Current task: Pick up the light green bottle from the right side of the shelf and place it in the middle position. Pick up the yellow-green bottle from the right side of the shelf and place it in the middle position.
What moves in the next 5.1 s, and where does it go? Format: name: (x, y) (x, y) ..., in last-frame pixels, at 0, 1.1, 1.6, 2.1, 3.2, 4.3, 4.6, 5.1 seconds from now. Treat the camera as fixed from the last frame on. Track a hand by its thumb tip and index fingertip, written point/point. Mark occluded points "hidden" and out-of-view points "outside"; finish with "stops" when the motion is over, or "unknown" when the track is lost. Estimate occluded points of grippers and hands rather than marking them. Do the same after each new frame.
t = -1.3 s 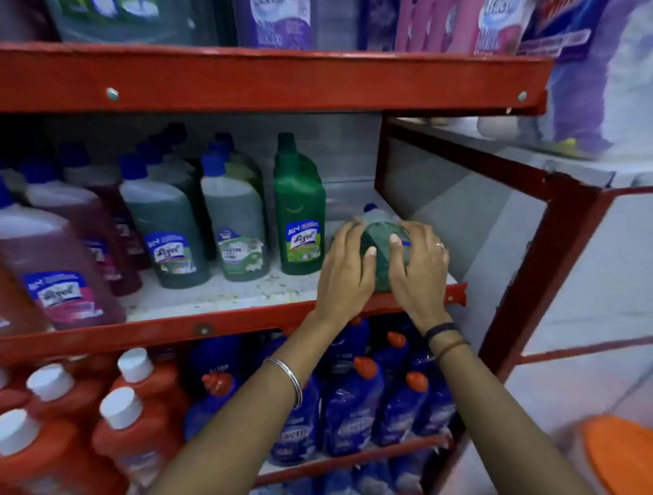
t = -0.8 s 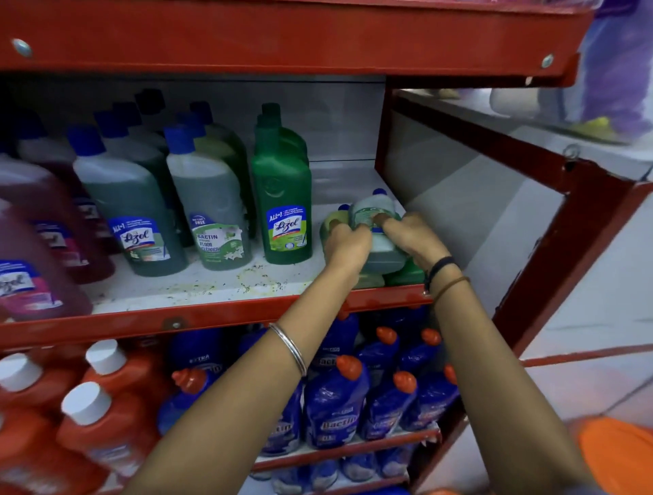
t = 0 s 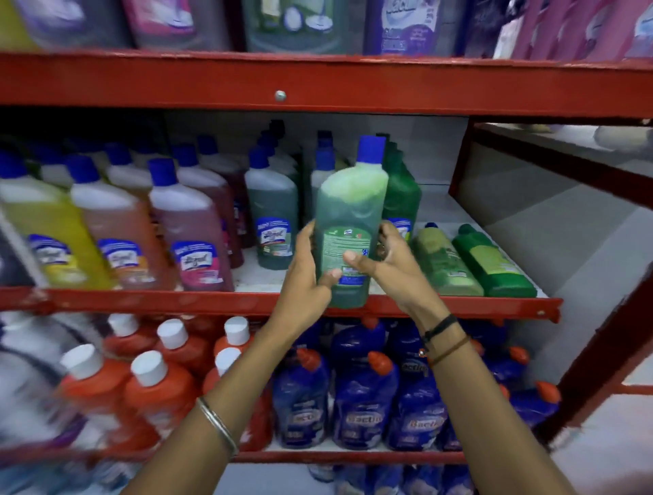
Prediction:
light green Lizol bottle with blue cap: (349, 227) (265, 225) (259, 228) (264, 226) stops
yellow-green bottle with blue cap: (445, 262) (445, 262) (445, 262) (445, 262) (458, 237) (335, 227) stops
left hand: (341, 269)/(318, 221) (243, 283)/(254, 256) (261, 283)/(236, 241) (278, 276)/(258, 241) (451, 249)/(446, 246) (326, 272)/(318, 242) (323, 273)/(305, 230) (390, 241)/(395, 222)
right hand: (344, 253)/(356, 224) (244, 240)/(263, 228) (260, 253)/(273, 225) (296, 243)/(307, 224) (443, 231)/(450, 235) (326, 246)/(335, 224) (341, 238)/(345, 224) (420, 232)/(430, 226)

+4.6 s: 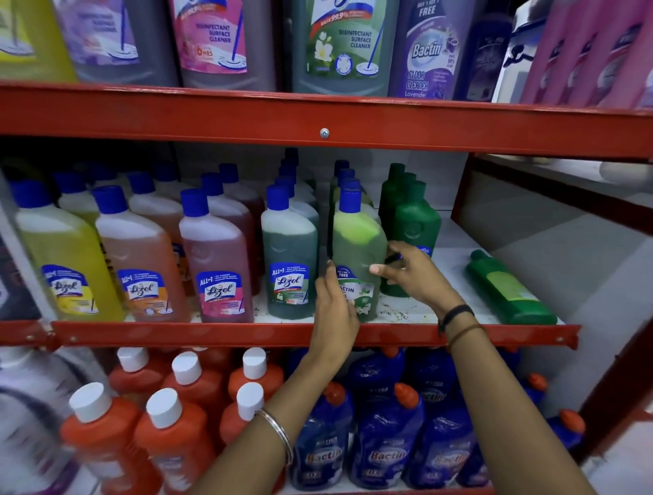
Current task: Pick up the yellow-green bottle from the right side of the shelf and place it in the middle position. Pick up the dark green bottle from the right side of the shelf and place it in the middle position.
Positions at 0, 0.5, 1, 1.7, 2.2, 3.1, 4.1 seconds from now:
dark green bottle with green cap: (509, 290) (509, 290) (506, 287) (444, 258) (431, 259) (425, 258) (432, 265)
left hand: (350, 303)/(331, 259) (423, 272)/(427, 252) (509, 284)/(477, 288) (425, 291)/(411, 255) (428, 300)/(413, 285) (407, 304)/(396, 270) (377, 286)/(350, 261)
right hand: (369, 267)/(371, 253) (445, 261)/(452, 255) (501, 280)/(512, 288) (439, 288)/(449, 260) (428, 282)/(440, 257) (440, 276)/(434, 252) (440, 299)/(431, 291)

